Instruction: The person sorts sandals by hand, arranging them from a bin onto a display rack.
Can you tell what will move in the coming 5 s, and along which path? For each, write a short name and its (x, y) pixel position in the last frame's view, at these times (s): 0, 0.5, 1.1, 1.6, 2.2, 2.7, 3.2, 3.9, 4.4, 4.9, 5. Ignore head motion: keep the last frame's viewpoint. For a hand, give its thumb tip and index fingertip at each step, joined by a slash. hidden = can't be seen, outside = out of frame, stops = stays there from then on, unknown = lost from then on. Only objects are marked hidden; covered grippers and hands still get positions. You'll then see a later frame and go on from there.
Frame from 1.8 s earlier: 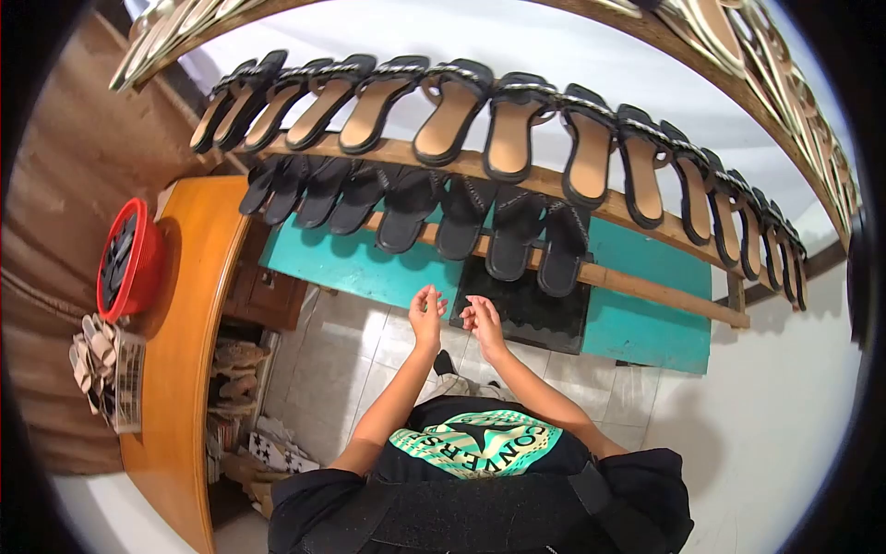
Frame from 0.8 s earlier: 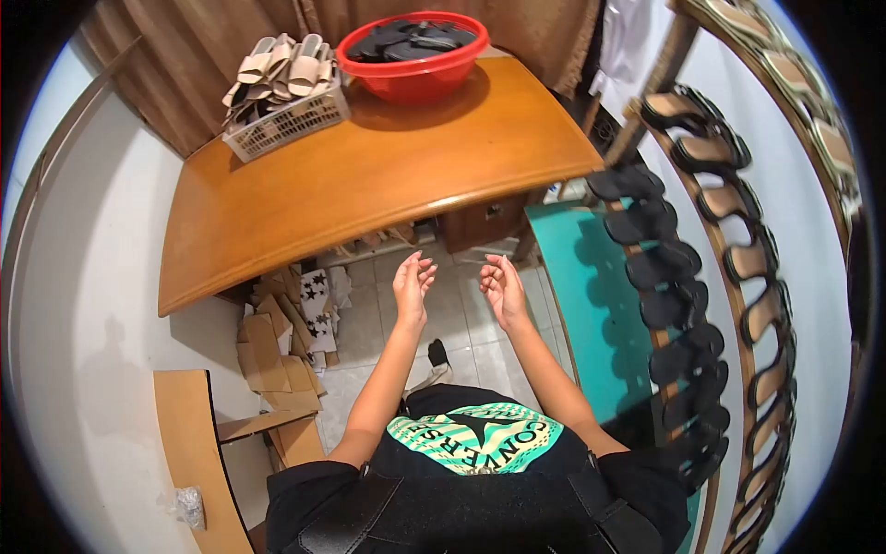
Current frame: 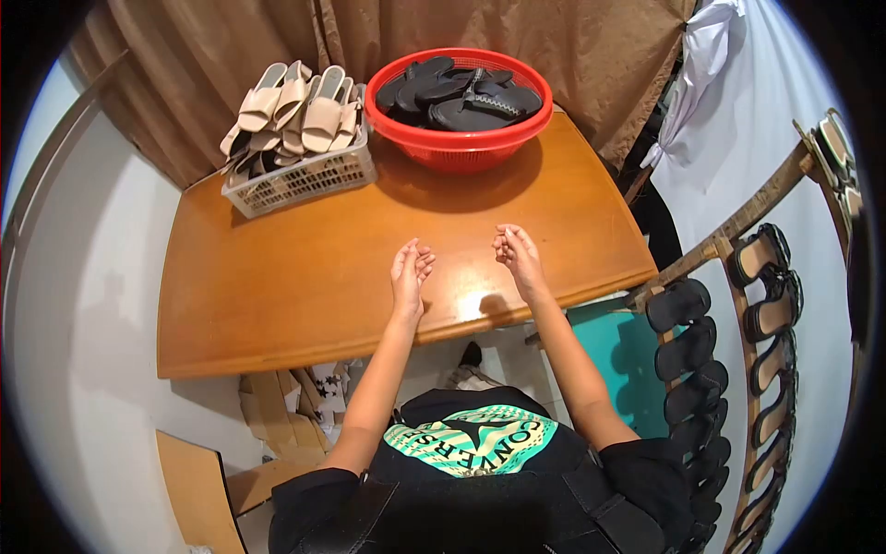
black flip-flop with stitched strap: (485, 107) (485, 107) (484, 106) (481, 103) (463, 100) (462, 157) (456, 185) (451, 161) (421, 146) (422, 161) (423, 162)
left hand: (412, 247)/(416, 241) (458, 141)/(447, 131) (450, 114)/(428, 114) (441, 109)/(433, 108) (396, 98)/(394, 94) (382, 130)/(383, 127) (391, 138)/(396, 135) (434, 165)/(430, 153) (425, 166)/(416, 155) (407, 176)/(411, 168) (408, 176)/(412, 167)
right hand: (509, 230)/(499, 230) (508, 149)/(505, 145) (506, 154)/(501, 150) (510, 173)/(505, 171) (519, 170)/(511, 168) (550, 170)/(505, 171) (539, 189)/(501, 206) (475, 204)/(466, 208) (487, 110)/(495, 113) (506, 111)/(512, 99) (512, 97)/(516, 86)

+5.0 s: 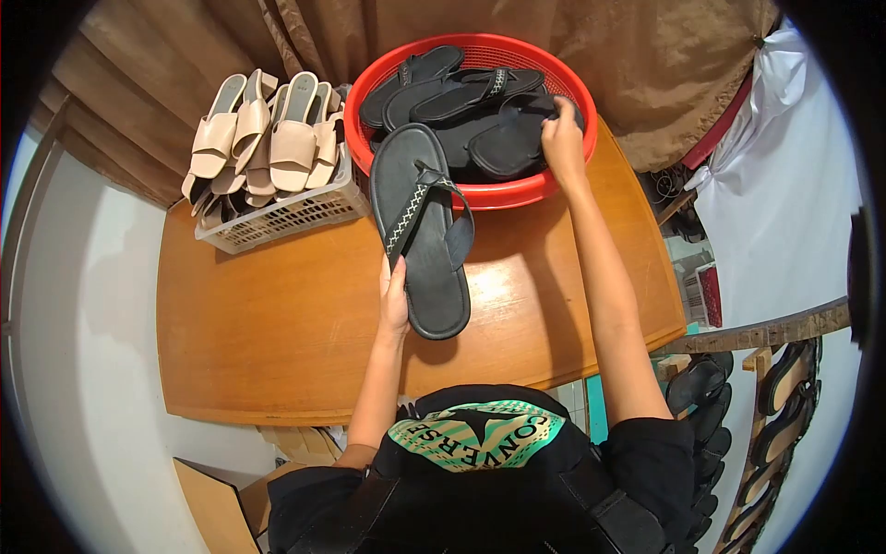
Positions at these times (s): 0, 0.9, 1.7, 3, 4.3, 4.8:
black flip-flop with stitched strap: (421, 231) (425, 234) (428, 275) outside outside outside
black flip-flop with stitched strap: (522, 136) (508, 178) (514, 236) outside outside outside
left hand: (401, 258)/(406, 237) (401, 261)/(409, 243) (404, 297)/(415, 279) outside/(558, 550) outside outside
right hand: (547, 123)/(554, 105) (559, 175)/(571, 162) (544, 261)/(530, 257) outside outside outside

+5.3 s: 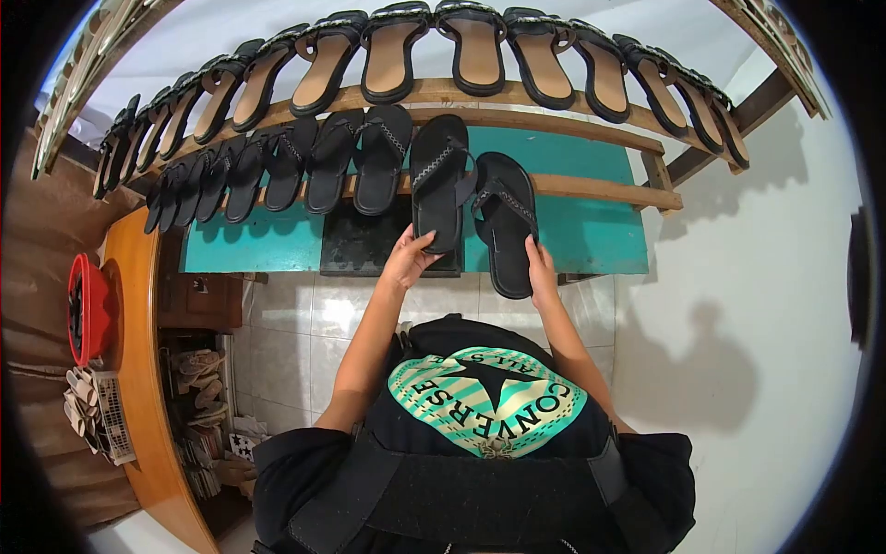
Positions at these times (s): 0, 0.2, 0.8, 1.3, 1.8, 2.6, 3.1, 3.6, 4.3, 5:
black flip-flop with stitched strap: (440, 183) (439, 170) (439, 160) (437, 160) (436, 160) (439, 160) (437, 159) (438, 159) (438, 151) (438, 152)
black flip-flop with stitched strap: (507, 223) (509, 225) (507, 206) (496, 157) stops
left hand: (433, 233)/(432, 222) (429, 215)/(431, 205) (430, 194)/(432, 190) (438, 208)/(434, 206) (436, 209)/(434, 206) (432, 204)/(434, 206) (428, 204)/(431, 202) (430, 203)/(432, 204) (461, 183)/(453, 162) (465, 163)/(456, 139)
right hand: (532, 236)/(523, 238) (533, 239)/(523, 240) (529, 220)/(521, 223) (519, 160)/(527, 160) (523, 160)/(524, 163) (509, 196)/(519, 186) (508, 200)/(517, 186) (508, 199)/(519, 185) (517, 187)/(540, 170) (481, 150)/(488, 151)

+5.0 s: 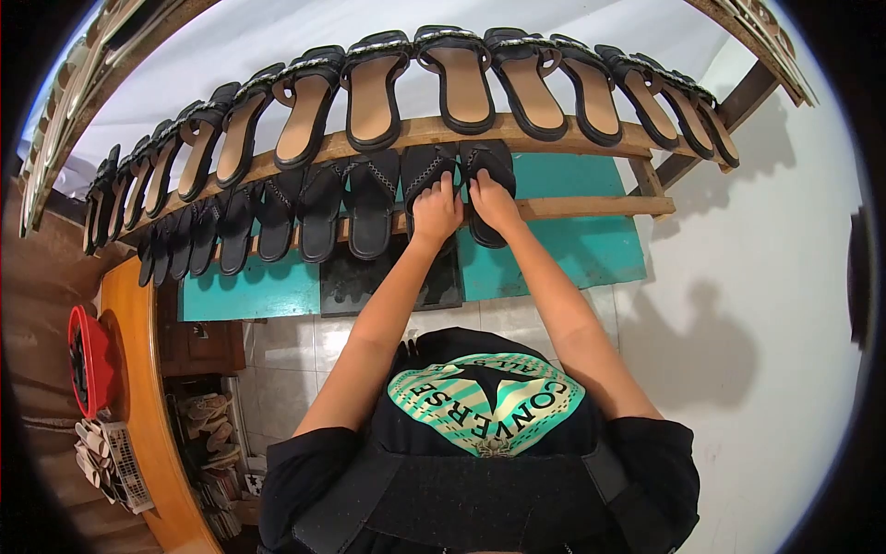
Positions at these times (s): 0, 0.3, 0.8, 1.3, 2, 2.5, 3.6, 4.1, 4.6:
black flip-flop with stitched strap: (489, 191) (488, 190) (485, 192) (485, 192) (486, 194) (488, 193) (489, 168) stops
left hand: (458, 198)/(446, 174) (438, 194)/(435, 175) (457, 198)/(446, 191) (451, 194)/(444, 192) (451, 255)/(437, 222) (451, 254)/(437, 221) (397, 391)/(388, 373) (335, 482)/(313, 473) (244, 512)/(227, 511)
right hand: (472, 182)/(480, 182) (473, 182)/(480, 184) (463, 183)/(472, 185) (460, 185)/(469, 184) (467, 241)/(504, 206) (466, 240)/(497, 203) (437, 387)/(446, 355) (363, 470)/(348, 451) (248, 487)/(227, 478)

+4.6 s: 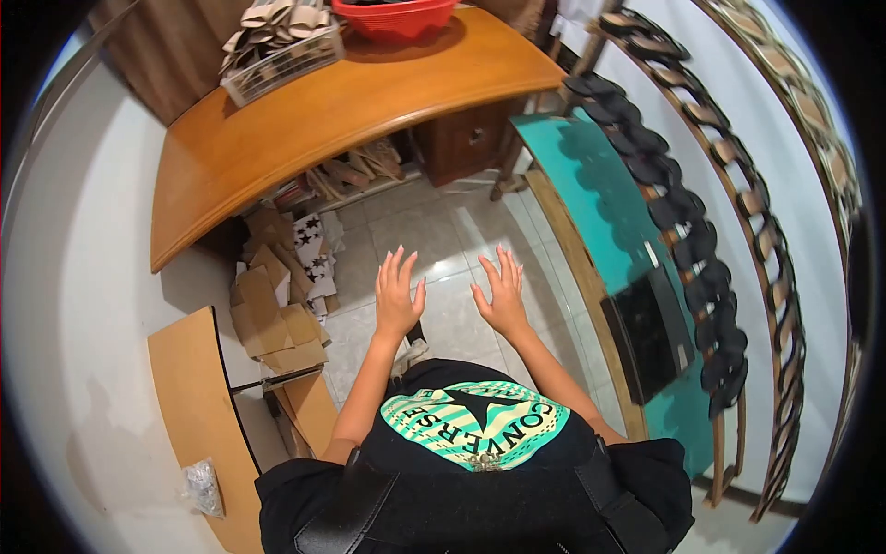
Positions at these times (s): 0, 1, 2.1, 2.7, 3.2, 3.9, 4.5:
left hand: (421, 283)/(414, 257) (366, 77)/(359, 60) (365, 21)/(370, 22) (375, 23)/(384, 29) outside outside outside
right hand: (477, 288)/(483, 258) (397, 59)/(400, 43) (426, 11)/(420, 14) (413, 23)/(408, 31) outside outside outside

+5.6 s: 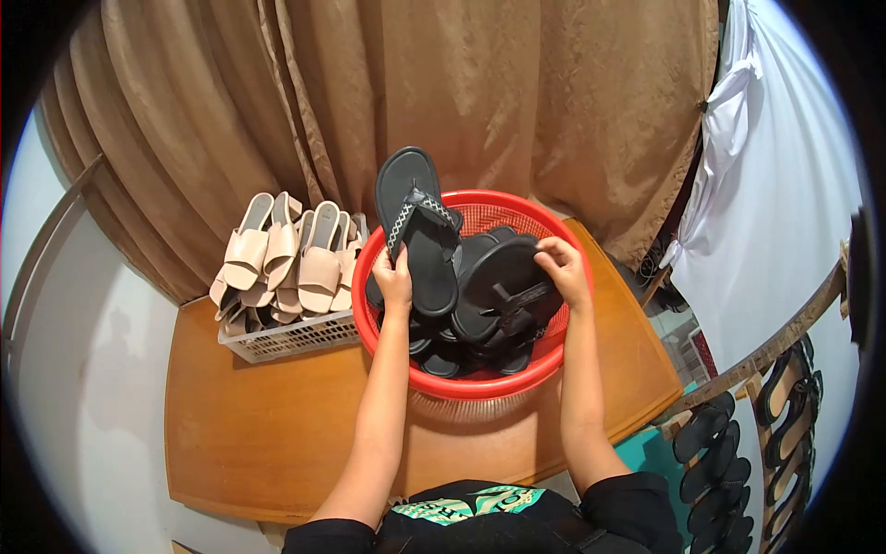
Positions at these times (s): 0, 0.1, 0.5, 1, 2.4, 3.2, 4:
black flip-flop with stitched strap: (418, 231) (422, 230) (455, 258) (478, 501) hidden hidden hidden
black flip-flop with stitched strap: (507, 288) (537, 268) (561, 251) (587, 523) hidden hidden hidden
left hand: (403, 247)/(404, 239) (407, 248)/(408, 240) (426, 260)/(434, 253) (463, 371)/(476, 367) unknown
right hand: (536, 257)/(537, 249) (563, 236)/(557, 236) (592, 211)/(589, 212) (654, 369)/(660, 357) unknown

